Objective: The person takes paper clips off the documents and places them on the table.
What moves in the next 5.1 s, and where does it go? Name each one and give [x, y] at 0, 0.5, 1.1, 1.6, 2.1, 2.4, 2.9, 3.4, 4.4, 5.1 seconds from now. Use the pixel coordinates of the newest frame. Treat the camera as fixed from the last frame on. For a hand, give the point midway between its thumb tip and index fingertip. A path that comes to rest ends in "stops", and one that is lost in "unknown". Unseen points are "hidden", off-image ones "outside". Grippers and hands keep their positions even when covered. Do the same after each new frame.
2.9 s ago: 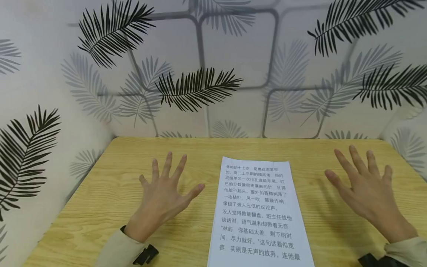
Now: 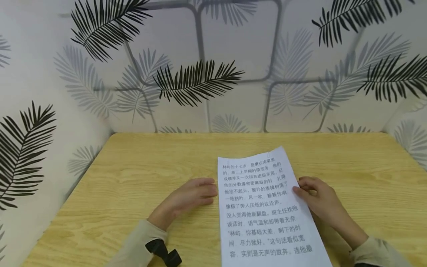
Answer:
stack of printed white documents: [263, 207] [270, 202] [268, 188] [261, 170] [256, 171] [253, 184] [252, 182] [257, 194] [259, 203] [247, 190]
small paper clip: hidden hidden [277, 122] [273, 102] [274, 98] [276, 113] [273, 114] [283, 122] [303, 138] [309, 141]
small paper clip: hidden hidden hidden hidden [208, 106] [211, 117] [212, 121] [224, 131] [230, 140] [215, 129]
left hand: [215, 181] [221, 179] [222, 170] [219, 158] [213, 146] [210, 156] [209, 156] [217, 164] [219, 169] [206, 162]
right hand: [288, 183] [291, 174] [299, 163] [288, 154] [292, 152] [289, 147] [286, 133] [287, 132] [299, 131] [304, 134]

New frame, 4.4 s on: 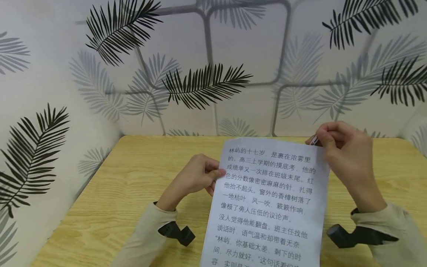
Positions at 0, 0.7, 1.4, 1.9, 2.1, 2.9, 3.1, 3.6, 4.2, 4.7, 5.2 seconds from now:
stack of printed white documents: [268, 208] [255, 194] [257, 190] [260, 187] [261, 188] [260, 188] [260, 188] [264, 193] [267, 191] [272, 200] [274, 206]
small paper clip: [314, 141] [320, 145] [338, 175] [343, 184] [342, 185] [340, 190] stops
small paper clip: [238, 143] [222, 131] [219, 125] [218, 121] [217, 122] [217, 122] [217, 121] [223, 125] [221, 124] [228, 133] [230, 135]
left hand: [226, 172] [214, 164] [213, 161] [215, 159] [215, 159] [214, 159] [215, 159] [219, 162] [220, 161] [224, 171] [224, 176]
right hand: [310, 134] [315, 137] [326, 165] [326, 172] unknown

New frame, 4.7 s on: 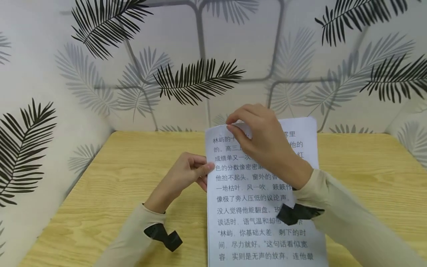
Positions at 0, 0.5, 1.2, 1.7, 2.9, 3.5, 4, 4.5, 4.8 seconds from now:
stack of printed white documents: [263, 195] [265, 201] [261, 207] [255, 217] [246, 209] [247, 210] [249, 208] [256, 197] [264, 197]
small paper clip: [220, 130] [222, 132] [217, 141] [235, 124] [328, 168] [321, 182] [319, 180] stops
left hand: [216, 167] [217, 173] [214, 177] [211, 184] [205, 178] [207, 178] [209, 177] [214, 169] [220, 171]
right hand: [228, 127] [222, 130] [218, 136] [236, 122] [317, 161] [313, 173] [313, 166] [284, 174] [287, 180]

